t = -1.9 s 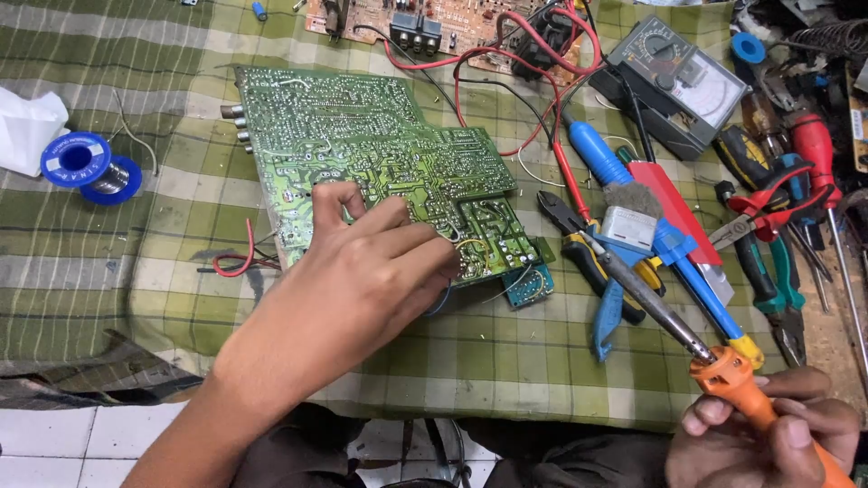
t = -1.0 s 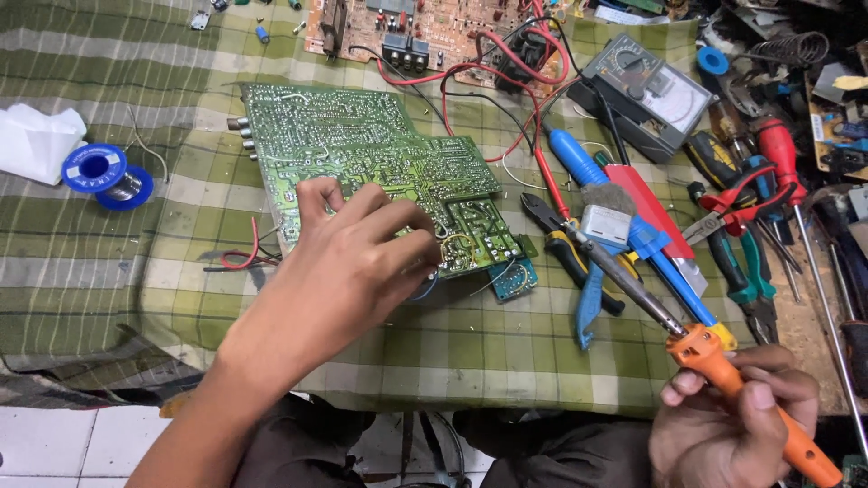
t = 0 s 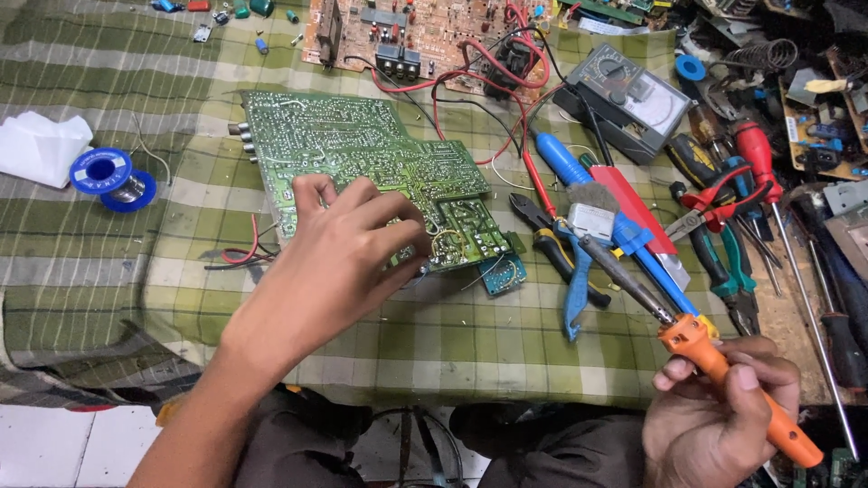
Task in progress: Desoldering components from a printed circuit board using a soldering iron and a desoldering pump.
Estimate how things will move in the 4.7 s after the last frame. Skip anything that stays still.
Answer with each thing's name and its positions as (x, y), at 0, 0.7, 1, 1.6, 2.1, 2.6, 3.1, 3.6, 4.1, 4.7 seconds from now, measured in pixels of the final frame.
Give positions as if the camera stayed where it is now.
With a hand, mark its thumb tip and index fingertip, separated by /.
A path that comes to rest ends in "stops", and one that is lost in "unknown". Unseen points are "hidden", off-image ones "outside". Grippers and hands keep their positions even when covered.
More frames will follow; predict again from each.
orange-handled soldering iron: (689, 339) (687, 338) (686, 338) (687, 338) (688, 338) (689, 337) (839, 225) outside (809, 59) (824, 72)
left hand: (432, 260)/(416, 250) (427, 264)/(416, 251) (428, 263)/(416, 252) (427, 265)/(415, 252) (428, 261)/(412, 254) (427, 257)/(411, 247) (421, 260)/(423, 250) (426, 261)/(421, 245) (422, 265)/(414, 247) (396, 249)/(394, 236)
right hand: (738, 374)/(730, 367) (739, 370)/(735, 367) (736, 372)/(728, 369) (741, 372)/(733, 369) (738, 370)/(730, 367) (739, 368)/(734, 366) outside outside (830, 47)/(841, 60) (612, 178)/(619, 135)

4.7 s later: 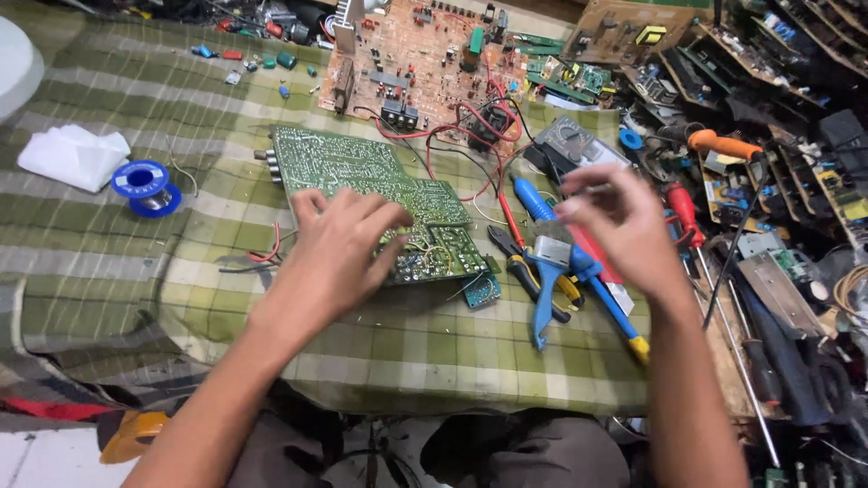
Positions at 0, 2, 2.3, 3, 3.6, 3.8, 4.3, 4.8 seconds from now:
large green circuit board: (372, 197) (372, 197) (372, 197) (364, 209) (348, 225) (338, 228) (349, 287) (353, 287)
small blue circuit board: (481, 290) (481, 290) (481, 290) (481, 290) (382, 355) (385, 349) (493, 269) (496, 254)
right hand: (564, 204)/(569, 174) (488, 238)/(484, 230) (497, 226)/(497, 216) (462, 273)/(459, 270) (407, 387)/(414, 313) (373, 377)/(396, 326) (488, 299)/(491, 249) (501, 290)/(503, 247)

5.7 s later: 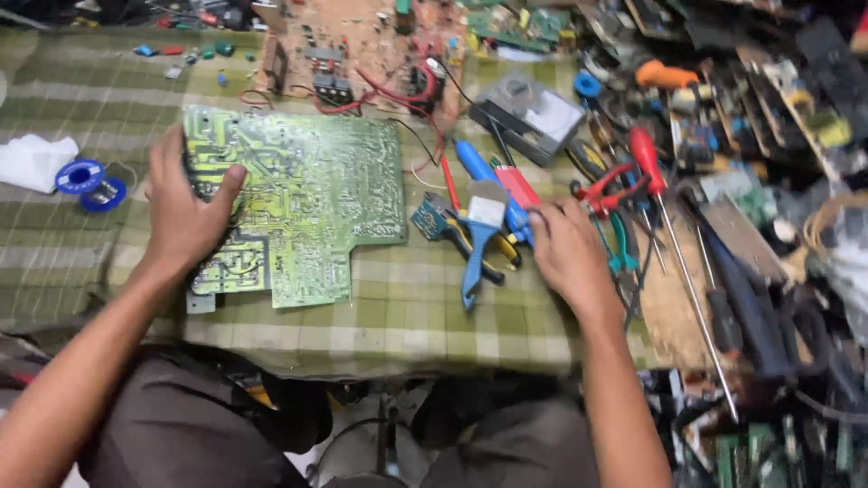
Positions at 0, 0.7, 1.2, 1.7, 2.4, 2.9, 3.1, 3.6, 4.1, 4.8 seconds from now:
red utility knife: (522, 194) (544, 143) (393, 154) (359, 213) (359, 229) (358, 234) (360, 233) (360, 234) (380, 207) (429, 177)
left hand: (238, 167)/(184, 123) (166, 198)/(141, 164) (215, 216)/(189, 187) (188, 214)/(149, 179) (186, 214)/(156, 185) (186, 214)/(155, 187) (185, 215)/(157, 187) (181, 213)/(159, 190) (177, 214)/(155, 190) (195, 227)/(154, 200)
right hand: (537, 217)/(532, 211) (535, 168)/(542, 154) (323, 147)/(304, 168) (275, 222)/(292, 206) (262, 235)/(270, 226) (256, 238)/(264, 231) (261, 238)/(266, 229) (259, 237)/(264, 229) (284, 228)/(290, 211) (445, 183)/(462, 191)

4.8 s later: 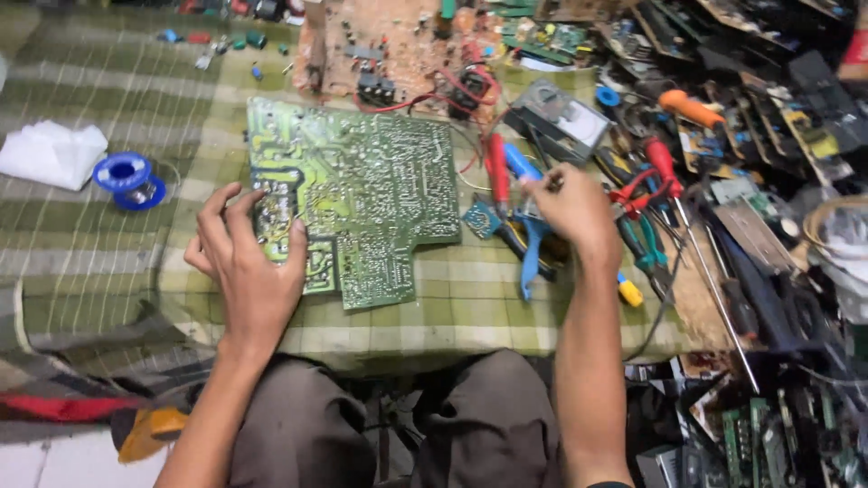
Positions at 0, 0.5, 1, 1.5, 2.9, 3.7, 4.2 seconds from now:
blue and yellow desoldering pump: (563, 214) (570, 217) (623, 212) (610, 308) (461, 450) (413, 483) outside
left hand: (299, 227)/(263, 198) (294, 229)/(258, 207) (289, 228)/(253, 203) (297, 231)/(248, 201) (366, 405)/(375, 397) outside/(402, 473) outside
right hand: (535, 184)/(543, 192) (599, 282)/(612, 276) (656, 291)/(690, 287) (674, 397)/(670, 395) (528, 484)/(525, 461) (585, 483)/(540, 444) (649, 135)/(671, 132)

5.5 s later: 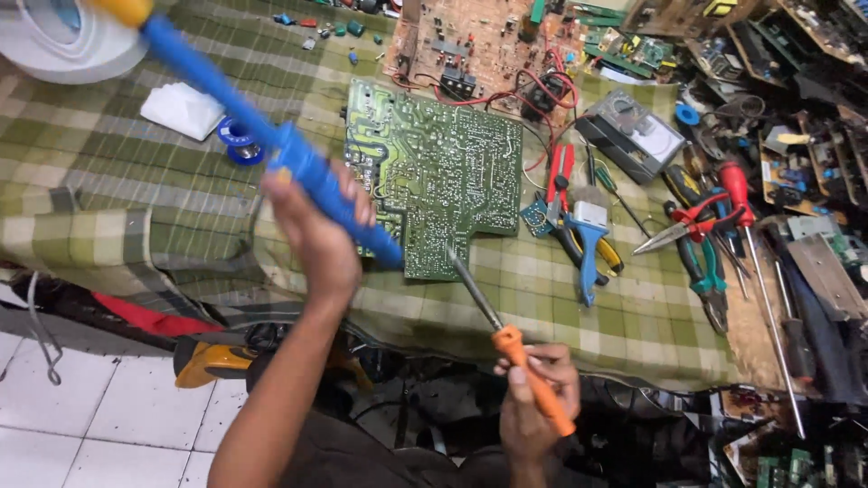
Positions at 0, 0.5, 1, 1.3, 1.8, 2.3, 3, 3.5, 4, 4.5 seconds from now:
orange-handled soldering iron: (510, 343) (464, 333) (455, 328) (447, 320) (445, 326) (459, 333) stops
blue and yellow desoldering pump: (287, 153) (347, 104) (321, 103) (319, 91) (305, 106) (333, 125) (337, 129) (326, 122) (321, 116) (348, 121)
left hand: (272, 188)/(331, 163) (342, 108)/(365, 124) (311, 108)/(344, 122) (307, 98)/(343, 112) (295, 114)/(330, 122) (330, 133)/(350, 140) (335, 137)/(355, 146) (318, 128)/(346, 137) (306, 125)/(343, 133) (341, 129)/(363, 141)
right hand: (519, 371)/(532, 369) (472, 359)/(478, 360) (467, 355)/(471, 358) (457, 346)/(463, 351) (454, 352)/(461, 358) (469, 356)/(473, 358) stops

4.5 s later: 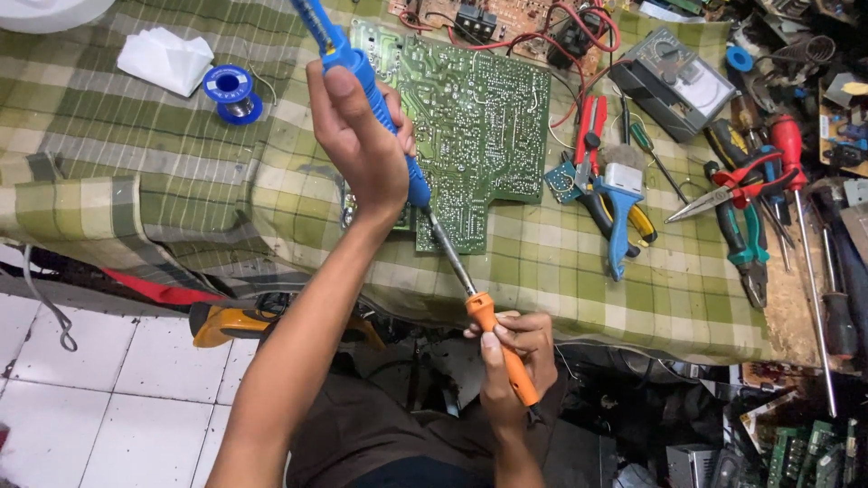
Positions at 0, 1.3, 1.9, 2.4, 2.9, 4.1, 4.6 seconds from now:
orange-handled soldering iron: (481, 309) (630, 394) (648, 391) (624, 383) (505, 330) (462, 313) (461, 314)
blue and yellow desoldering pump: (347, 65) (464, 457) (480, 440) (405, 107) (391, 47) (361, 51) (335, 49)
left hand: (338, 75)/(367, 91) (459, 419)/(447, 433) (481, 423)/(476, 421) (383, 118)/(429, 130) (389, 61)/(417, 67) (362, 59)/(386, 72) (328, 63)/(363, 80)
right hand: (491, 336)/(495, 341) outside/(626, 473) (633, 472)/(634, 455) (618, 440)/(646, 404) (522, 374)/(528, 344) (470, 351)/(475, 342) (467, 353)/(473, 349)

